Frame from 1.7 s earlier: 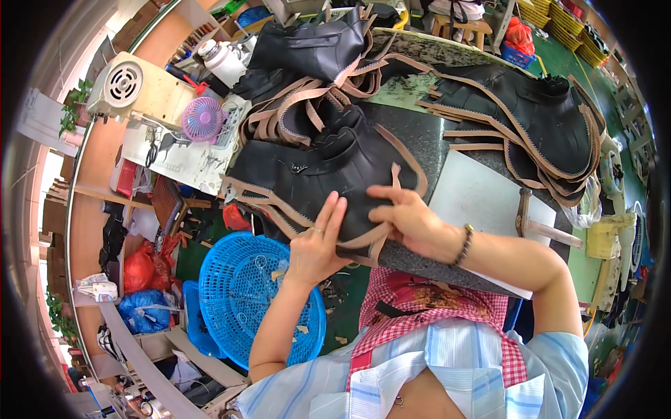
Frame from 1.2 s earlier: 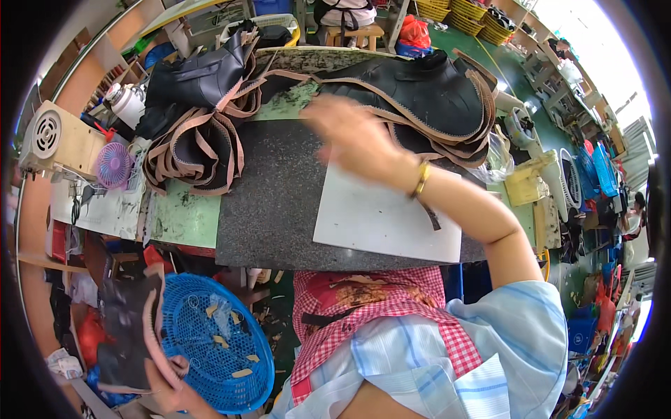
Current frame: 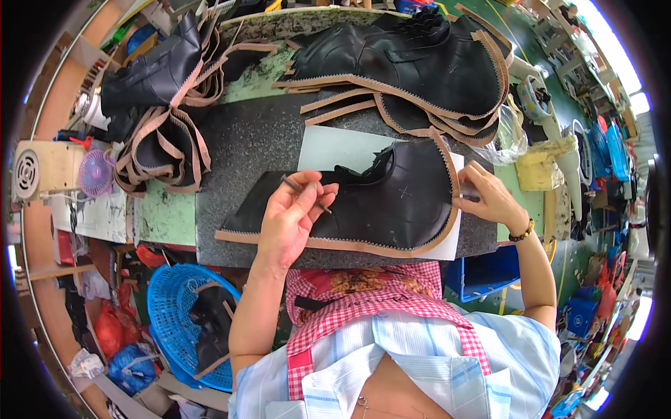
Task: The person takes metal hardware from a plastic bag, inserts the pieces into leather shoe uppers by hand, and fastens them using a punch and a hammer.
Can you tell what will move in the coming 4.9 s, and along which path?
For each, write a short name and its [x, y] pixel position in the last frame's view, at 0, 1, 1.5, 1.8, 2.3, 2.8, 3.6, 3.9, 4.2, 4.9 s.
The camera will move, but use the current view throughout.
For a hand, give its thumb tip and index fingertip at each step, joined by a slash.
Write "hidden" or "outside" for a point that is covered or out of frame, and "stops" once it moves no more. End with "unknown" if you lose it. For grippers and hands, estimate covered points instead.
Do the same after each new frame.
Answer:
hammer with wooden handle: [469, 192] [364, 187] [371, 155] [366, 160] [386, 174] [389, 167] [442, 83] [445, 111] [408, 70] [372, 223]
thin metal punch: [304, 194] [299, 191] [303, 192] [305, 187] [303, 188] [317, 185] [321, 187] [310, 180] [320, 177] [300, 180]
black leather shoe upper with tan trim: [372, 207] [350, 218] [356, 213] [349, 214] [351, 214] [355, 217] [359, 209] [361, 207] [363, 209] [226, 176]
black leather shoe upper with tan trim: [414, 65] [414, 65] [414, 65] [414, 65] [414, 65] [414, 65] [414, 65] [414, 65] [406, 53] [375, 198]
left hand: [302, 180]/[317, 176] [319, 190]/[316, 191] [319, 193]/[318, 191] [322, 186]/[320, 189] [323, 187]/[320, 187] [336, 187]/[335, 187] [335, 191]/[333, 189] [328, 183]/[325, 181] [326, 197]/[322, 192] [320, 182]/[317, 182]
right hand: [458, 198]/[465, 186] [393, 216]/[395, 202] [383, 195]/[386, 177] [383, 198]/[393, 185] [398, 205]/[411, 193] [396, 203]/[411, 194] [421, 159]/[418, 140] [426, 159]/[434, 148] [404, 106]/[421, 83] [392, 249]/[401, 233]

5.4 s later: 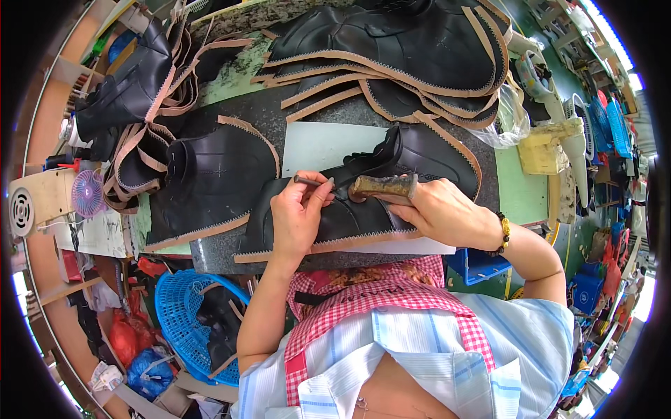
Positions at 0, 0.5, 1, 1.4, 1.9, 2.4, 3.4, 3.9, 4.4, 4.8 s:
hammer with wooden handle: [388, 189] [398, 174] [401, 164] [399, 171] [454, 180] [472, 122] [411, 58] [439, 192] [458, 179] [426, 195]
thin metal punch: [309, 182] [311, 180] [324, 186] [325, 171] [323, 181] [333, 178] [149, 165] [345, 179] [355, 183] [349, 181]
black leather shoe upper with tan trim: [362, 209] [362, 206] [367, 205] [365, 208] [368, 213] [370, 201] [205, 160] [208, 165] stops
black leather shoe upper with tan trim: [393, 37] [393, 37] [393, 37] [393, 37] [393, 37] [393, 37] [393, 31] [391, 212] [396, 211] [390, 214]
left hand: [327, 184]/[327, 182] [329, 182]/[328, 182] [338, 179]/[333, 173] [344, 172]/[342, 173] [351, 180]/[350, 175] [349, 182]/[345, 181] [157, 162]/[153, 165] [364, 183]/[362, 183] [371, 189]/[368, 184] [366, 183]/[364, 184]
right hand: [397, 212]/[410, 197] [411, 200]/[394, 182] [409, 191]/[409, 171] [412, 197]/[425, 184] [442, 202]/[449, 179] [455, 158]/[440, 113] [427, 82]/[433, 74] [439, 218]/[431, 193] [458, 205]/[470, 191] [439, 218]/[425, 200]

